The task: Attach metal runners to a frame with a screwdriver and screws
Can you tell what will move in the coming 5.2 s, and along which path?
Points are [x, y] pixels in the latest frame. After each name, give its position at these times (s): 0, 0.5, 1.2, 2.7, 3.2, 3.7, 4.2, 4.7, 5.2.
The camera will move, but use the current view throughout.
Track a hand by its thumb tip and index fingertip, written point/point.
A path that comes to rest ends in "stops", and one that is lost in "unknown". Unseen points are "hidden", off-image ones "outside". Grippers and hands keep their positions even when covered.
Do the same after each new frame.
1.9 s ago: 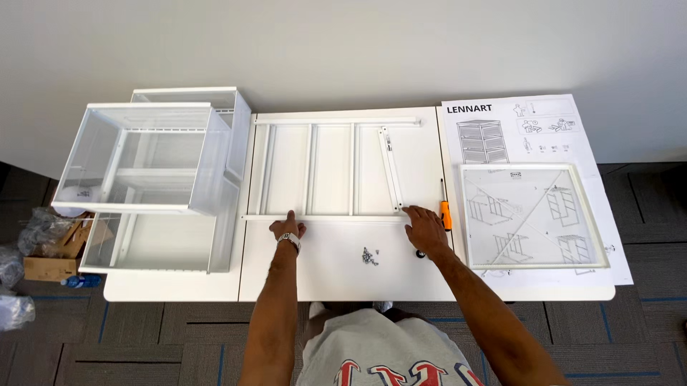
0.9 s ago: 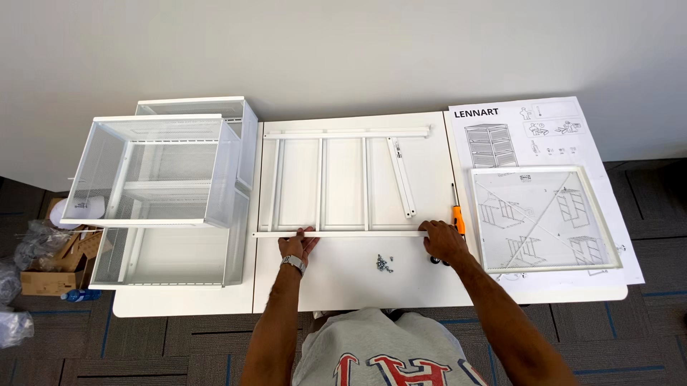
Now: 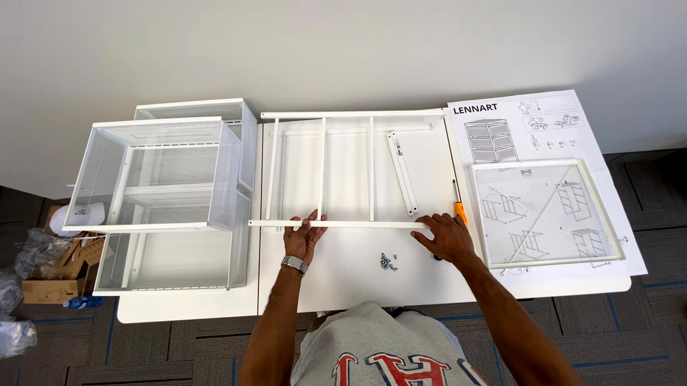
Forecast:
white ladder-like side frame: [349, 168] [369, 125] [363, 119] [355, 199] [356, 188] [357, 185] [354, 186] [345, 187] [347, 187]
left hand: [307, 220]/[300, 218] [301, 161]/[296, 155] [293, 163]/[305, 167] [303, 227]/[308, 228] [304, 224]/[303, 221] [306, 230]/[298, 221] [306, 236]/[297, 222] [297, 233]/[289, 228] [301, 242]/[290, 231]
right hand: [413, 232]/[417, 223] [409, 187]/[411, 175] [452, 159]/[436, 156] [423, 243]/[423, 239] [425, 241]/[424, 231] [422, 242]/[424, 228] [416, 243]/[419, 228] [420, 226]/[418, 219] [413, 211]/[422, 205]

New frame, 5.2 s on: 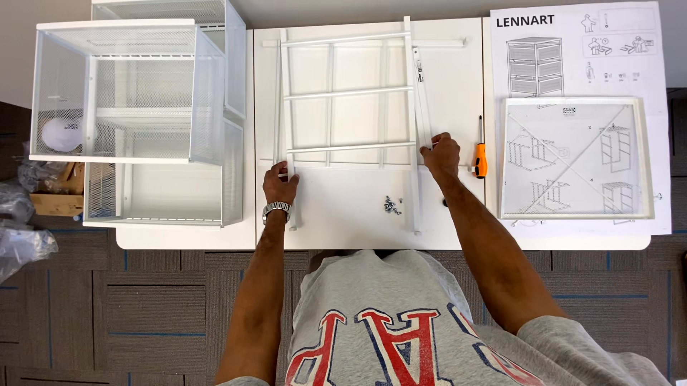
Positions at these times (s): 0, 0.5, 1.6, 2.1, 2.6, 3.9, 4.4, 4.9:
short white metal bar with label: [423, 98] [439, 107] [355, 230] [375, 226] [340, 228] [406, 223] [422, 240] [426, 246]
left hand: [296, 176]/[284, 163] [295, 174]/[285, 161] [304, 217]/[298, 207] [318, 213]/[315, 213] [283, 219]/[285, 209] [401, 209]/[403, 195] [431, 243]/[439, 232] [436, 253]/[444, 241]
right hand: [422, 149]/[434, 142] [449, 151]/[455, 148] [402, 239]/[404, 221] [426, 221]/[422, 213] [398, 228]/[395, 215] [415, 231]/[413, 221] [413, 234]/[414, 227] [413, 238]/[418, 232]

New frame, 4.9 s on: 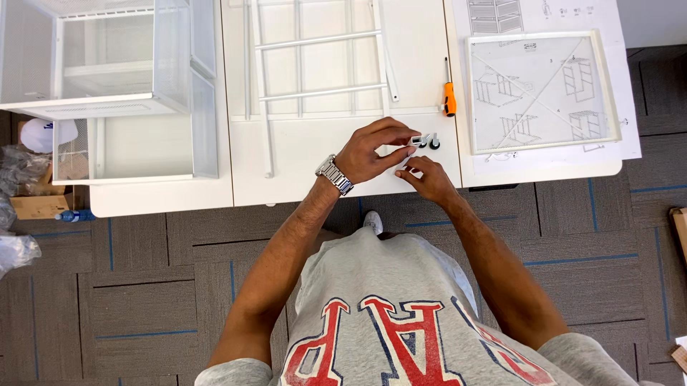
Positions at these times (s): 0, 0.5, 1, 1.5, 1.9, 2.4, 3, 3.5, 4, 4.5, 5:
orange-handled screwdriver: [449, 90] [449, 90] [449, 90] [449, 90] [449, 90] [449, 90] [449, 90] [455, 88] [472, 106] [434, 217] [382, 192]
left hand: [413, 149]/[420, 133] [413, 157]/[418, 146] [408, 157]/[412, 145] [341, 139]/[347, 125] [285, 168]/[273, 153] [319, 164]/[319, 153] [332, 182]/[328, 177] [332, 184]/[329, 181] [335, 183]/[331, 179] [332, 185]/[330, 180] [355, 147]/[365, 141]
right hand: [397, 173]/[402, 168] [399, 172]/[404, 171] [399, 176]/[401, 169] [399, 176]/[402, 166] [401, 173]/[403, 168] [413, 174]/[414, 164] [464, 135]/[466, 130] [451, 108]/[460, 100] [462, 125]/[470, 119] [443, 231]/[438, 220] [385, 204]/[388, 198]

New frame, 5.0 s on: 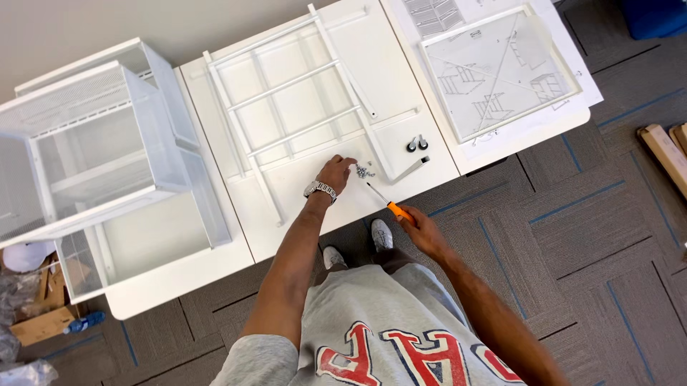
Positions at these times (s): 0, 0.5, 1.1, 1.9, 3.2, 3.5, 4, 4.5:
orange-handled screwdriver: [392, 206] [392, 198] [370, 199] [387, 231] [422, 224] [420, 222] stops
small metal screw: hidden hidden [341, 180] [364, 196] [396, 188] stops
left hand: [348, 170]/[355, 162] [352, 168]/[352, 166] [338, 178]/[341, 177] [341, 195]/[342, 177] [404, 166]/[395, 165] stops
right hand: [397, 216]/[396, 209] [396, 209]/[396, 201] [379, 205]/[377, 196] [395, 235]/[392, 226] [416, 231]/[414, 221] [413, 228]/[412, 219] [412, 225]/[411, 216] [413, 221]/[408, 216]

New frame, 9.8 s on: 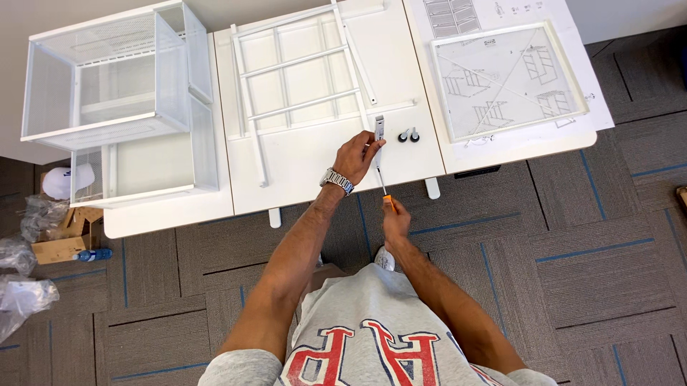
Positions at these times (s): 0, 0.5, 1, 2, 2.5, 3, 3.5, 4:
left hand: [381, 141]/[375, 141] [380, 142]/[375, 142] [380, 143]/[375, 141] [357, 139]/[358, 137] [376, 126]/[364, 132] [384, 131]/[373, 138] [382, 141]/[370, 143] [378, 142]/[372, 147]
right hand: [384, 199]/[385, 198] [387, 193]/[378, 198] [381, 192]/[388, 196] [382, 193]/[390, 196] [382, 188]/[392, 192] [387, 184]/[395, 188] [385, 192]/[389, 195] [389, 193]/[390, 196]

